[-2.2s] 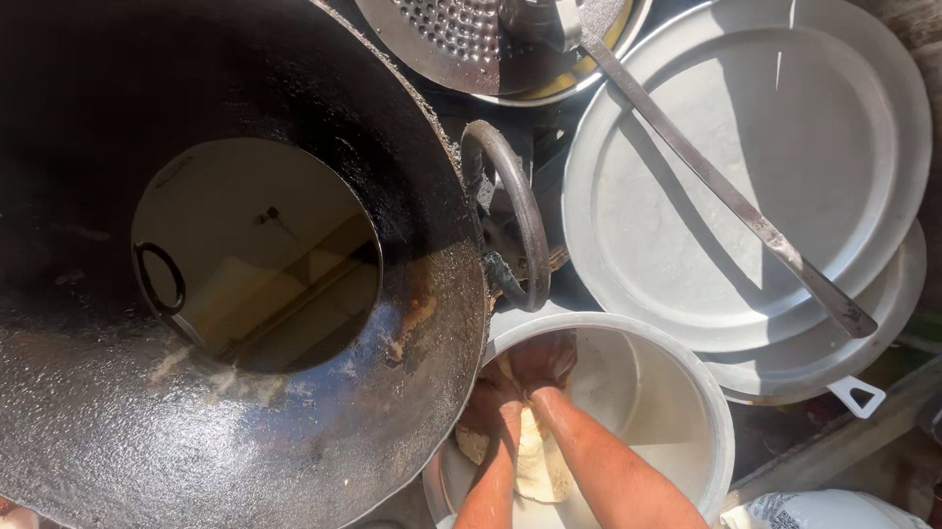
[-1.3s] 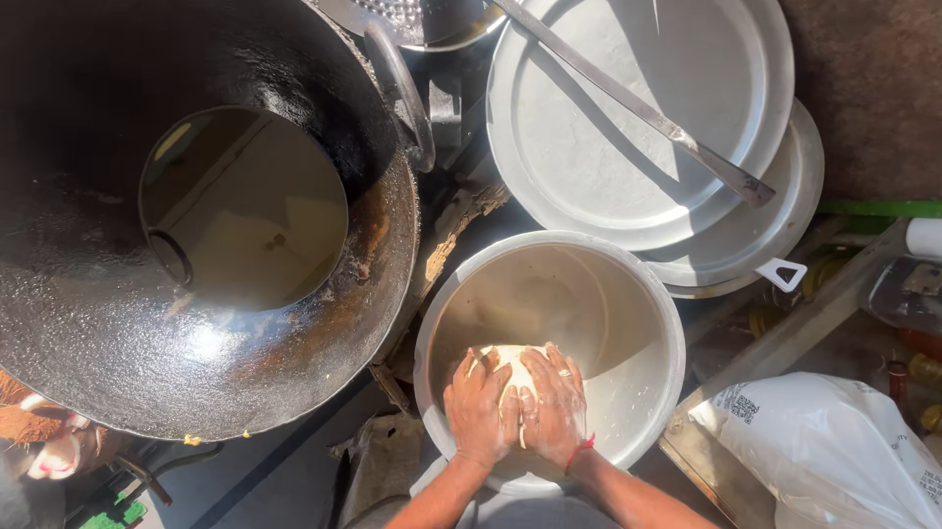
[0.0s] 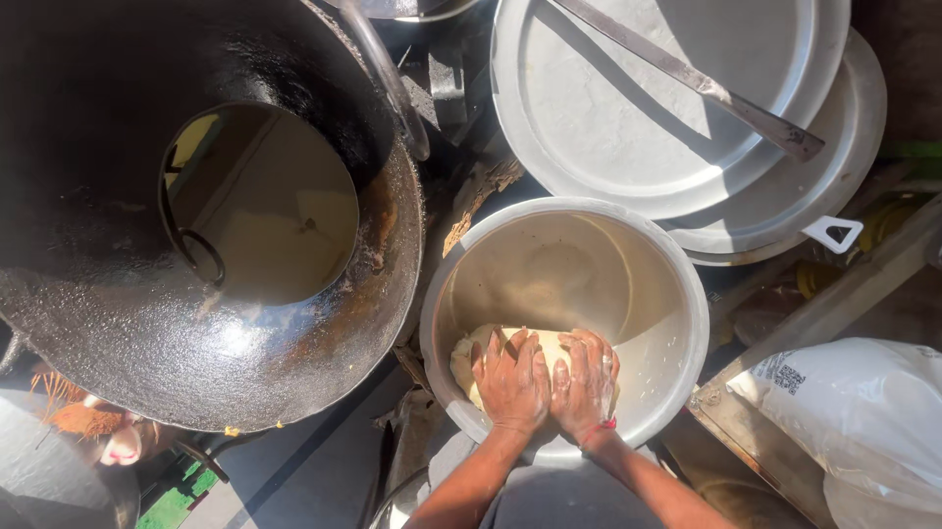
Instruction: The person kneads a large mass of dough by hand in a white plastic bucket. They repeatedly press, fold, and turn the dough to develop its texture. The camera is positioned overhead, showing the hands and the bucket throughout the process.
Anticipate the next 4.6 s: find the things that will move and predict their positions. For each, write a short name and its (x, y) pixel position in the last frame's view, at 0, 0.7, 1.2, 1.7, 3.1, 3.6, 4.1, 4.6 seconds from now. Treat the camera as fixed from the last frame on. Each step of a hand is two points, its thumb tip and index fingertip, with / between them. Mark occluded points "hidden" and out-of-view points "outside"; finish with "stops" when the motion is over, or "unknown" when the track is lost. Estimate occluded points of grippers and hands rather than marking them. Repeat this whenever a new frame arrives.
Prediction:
large lump of pale yellow dough: (527, 364) (539, 349) (526, 361) (521, 353) (526, 346) (532, 292) (543, 292) (531, 337)
left hand: (542, 361)/(535, 339) (540, 305)/(534, 307) (535, 356)/(526, 337) (506, 322)/(496, 295) (504, 377)/(512, 326) (495, 324)/(508, 296) (514, 318)/(527, 253) (517, 383)/(501, 350)
right hand: (553, 370)/(556, 346) (559, 284)/(564, 287) (547, 368)/(558, 346) (532, 344)/(545, 328) (527, 382)/(545, 329) (554, 332)/(553, 302) (555, 320)/(564, 324) (536, 377)/(560, 366)

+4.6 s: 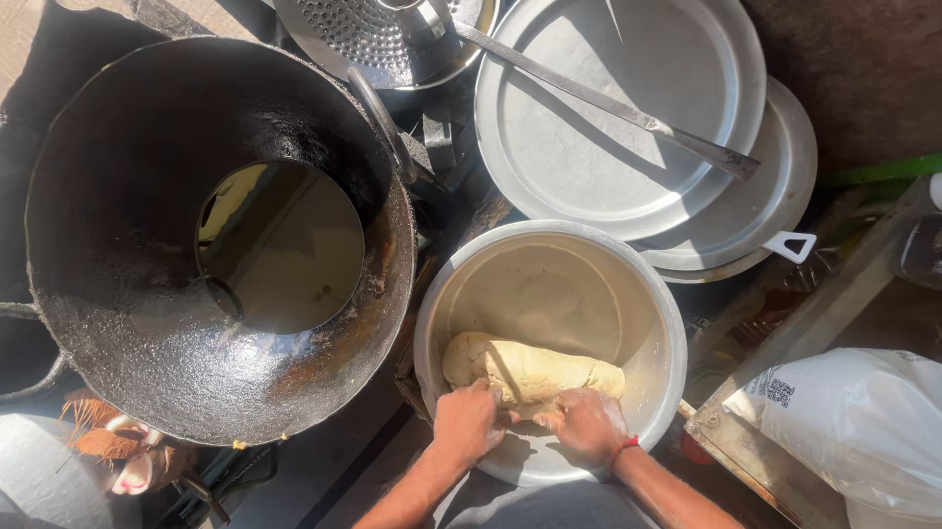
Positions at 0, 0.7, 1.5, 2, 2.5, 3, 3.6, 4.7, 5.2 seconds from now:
large lump of pale yellow dough: (530, 370) (531, 367) (526, 338) (519, 334) (564, 335) (529, 333) (545, 367) (547, 411) (544, 392)
deep round metal mixing basin: (549, 353) (549, 353) (549, 353) (549, 353) (549, 353) (549, 353) (578, 379) (562, 359) (562, 359)
left hand: (518, 417)/(502, 386) (520, 311)/(507, 307) (592, 373)/(595, 375) (508, 355)/(502, 346) unknown
right hand: (538, 412)/(561, 401) (545, 322)/(552, 322) (653, 350)/(570, 324) (546, 366)/(559, 332) (620, 403)/(620, 377) (565, 303)/(565, 313) (591, 325)/(592, 312) (545, 296)/(559, 300) (550, 293)/(557, 305)

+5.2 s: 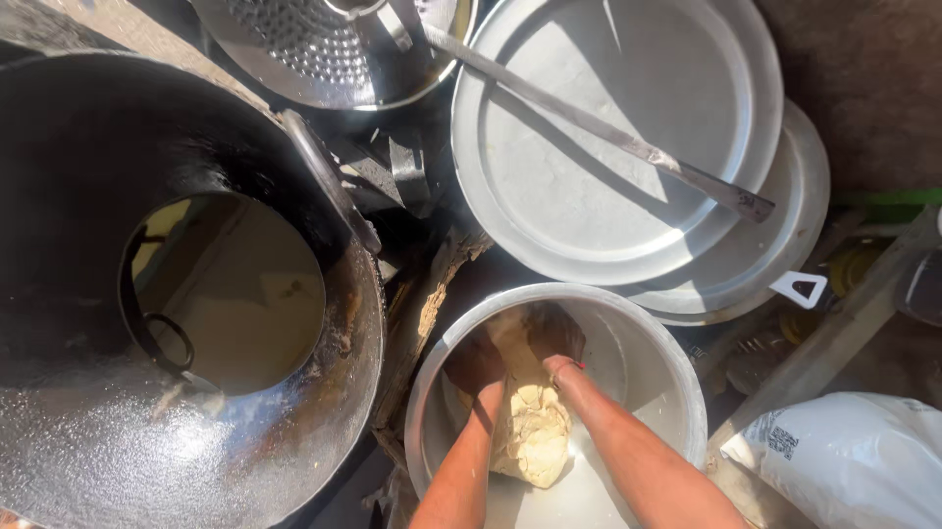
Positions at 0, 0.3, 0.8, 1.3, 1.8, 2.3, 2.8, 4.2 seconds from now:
large lump of pale yellow dough: (527, 411) (537, 439) (526, 416) (536, 406) (557, 417) (535, 428) (544, 420) (525, 344)
left hand: (477, 321)/(481, 334) (502, 402)/(498, 397) (521, 406)/(511, 398) (529, 338)/(533, 361) (538, 423)/(527, 394) (524, 402)/(515, 399) (529, 457)/(510, 382) (519, 385)/(508, 369)
right hand: (533, 316)/(540, 327) (567, 423)/(574, 435) (532, 395)/(540, 376) (538, 328)/(545, 320) (580, 426)/(577, 395) (545, 369)/(560, 366) (557, 452)/(564, 380) (559, 364)/(554, 349)

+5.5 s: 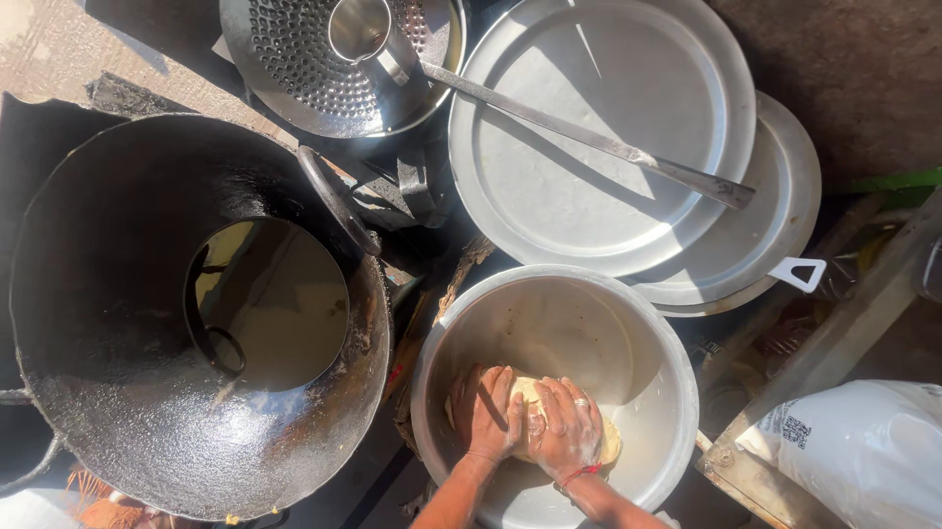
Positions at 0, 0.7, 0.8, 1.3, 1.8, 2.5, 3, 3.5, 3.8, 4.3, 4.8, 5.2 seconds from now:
large lump of pale yellow dough: (530, 417) (539, 409) (541, 400) (532, 435) (541, 425) (527, 401) (527, 401) (527, 401) (527, 374) (524, 386) (531, 403) (541, 416)
deep round metal mixing basin: (553, 401) (553, 401) (553, 401) (553, 401) (553, 401) (552, 400) (554, 400) (553, 392) (558, 398) (554, 434) (547, 400) (547, 400)
left hand: (526, 392)/(514, 365) (514, 345)/(506, 337) (515, 328)/(506, 325) (523, 431)/(516, 438) (524, 397)/(520, 397) (466, 431)/(427, 421) (454, 397)/(421, 378) (456, 381)/(428, 359) (464, 331)/(448, 312) (499, 307)/(491, 285) (510, 356)/(495, 357) (520, 359)/(506, 367)
right hand: (538, 404)/(545, 377) (542, 360)/(553, 360) (542, 349)/(555, 356) (551, 433)/(561, 411) (566, 408)/(580, 407) (497, 310)/(522, 290) (579, 320)/(595, 293) (597, 306)/(609, 306) (577, 402)/(607, 382) (555, 413)/(573, 403) (539, 333)/(553, 342) (543, 319)/(564, 323)

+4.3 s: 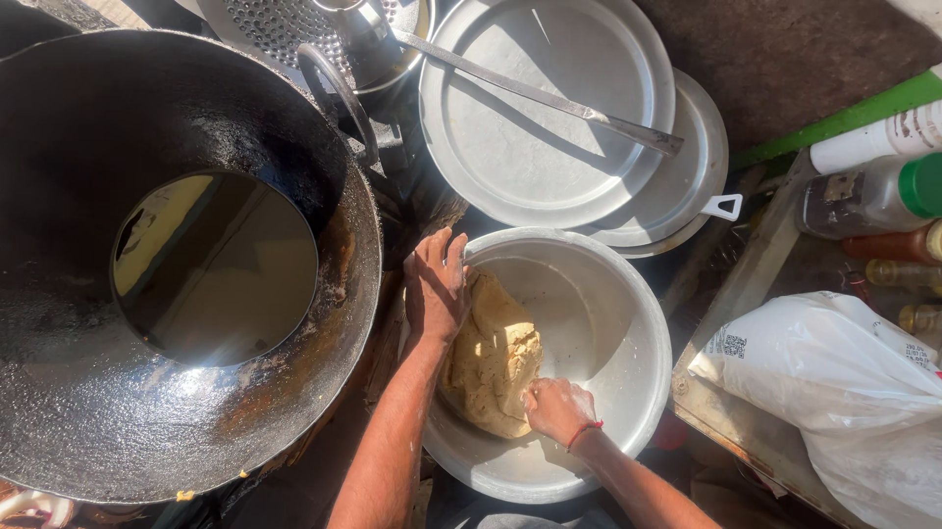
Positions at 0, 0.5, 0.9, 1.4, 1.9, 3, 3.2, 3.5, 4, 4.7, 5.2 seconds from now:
large lump of pale yellow dough: (490, 357) (499, 371) (511, 380) (517, 369) (494, 355) (514, 369) (537, 363) (527, 375) (521, 351) (534, 371) (526, 386)
deep round metal mixing basin: (537, 366) (524, 339) stops
left hand: (467, 270)/(460, 246) (471, 337)/(454, 343) (480, 341)/(465, 353) (465, 334)/(470, 327) (491, 360)/(482, 342) (509, 387)/(503, 375) (533, 379)/(512, 350) (538, 360)/(527, 379) (511, 290)/(502, 307) (528, 387)/(512, 364) (531, 366)/(524, 376)
right hand: (519, 388)/(533, 379) (499, 310)/(511, 320) (503, 293)/(521, 298) (552, 343)/(542, 369) (505, 372)/(514, 345) (514, 354)/(505, 346) (542, 384)/(542, 352) (530, 349)/(539, 337) (513, 288)/(523, 289) (529, 389)/(526, 364) (517, 351)/(538, 375)

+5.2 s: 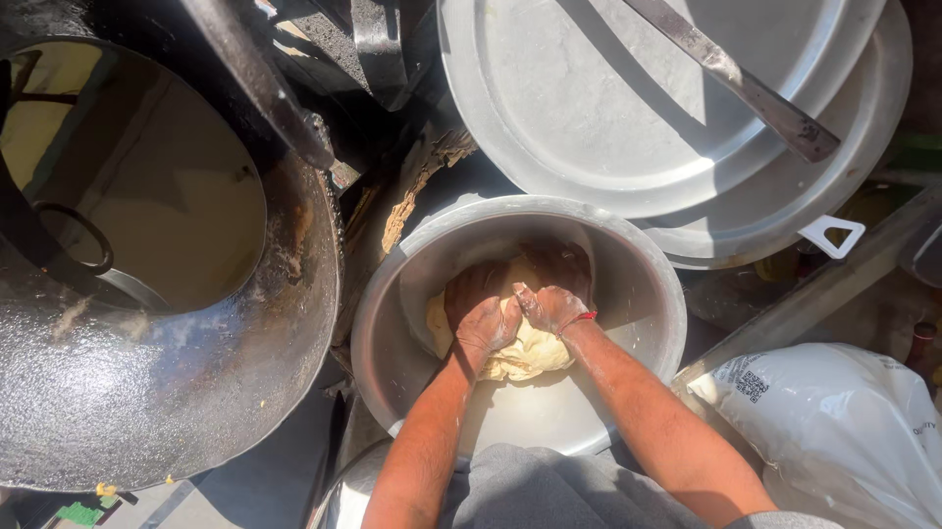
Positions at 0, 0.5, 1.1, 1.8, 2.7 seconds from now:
large lump of pale yellow dough: (511, 331) (513, 357) (508, 342) (486, 282) (494, 292)
left hand: (521, 303)/(512, 307) (510, 403)/(498, 335) (496, 371)/(501, 314) (472, 326)/(464, 300) (471, 261)/(450, 248)
right hand: (510, 287)/(526, 309) (534, 398)/(525, 339) (531, 361)/(519, 309) (508, 327)/(514, 307) (545, 226)/(550, 232)

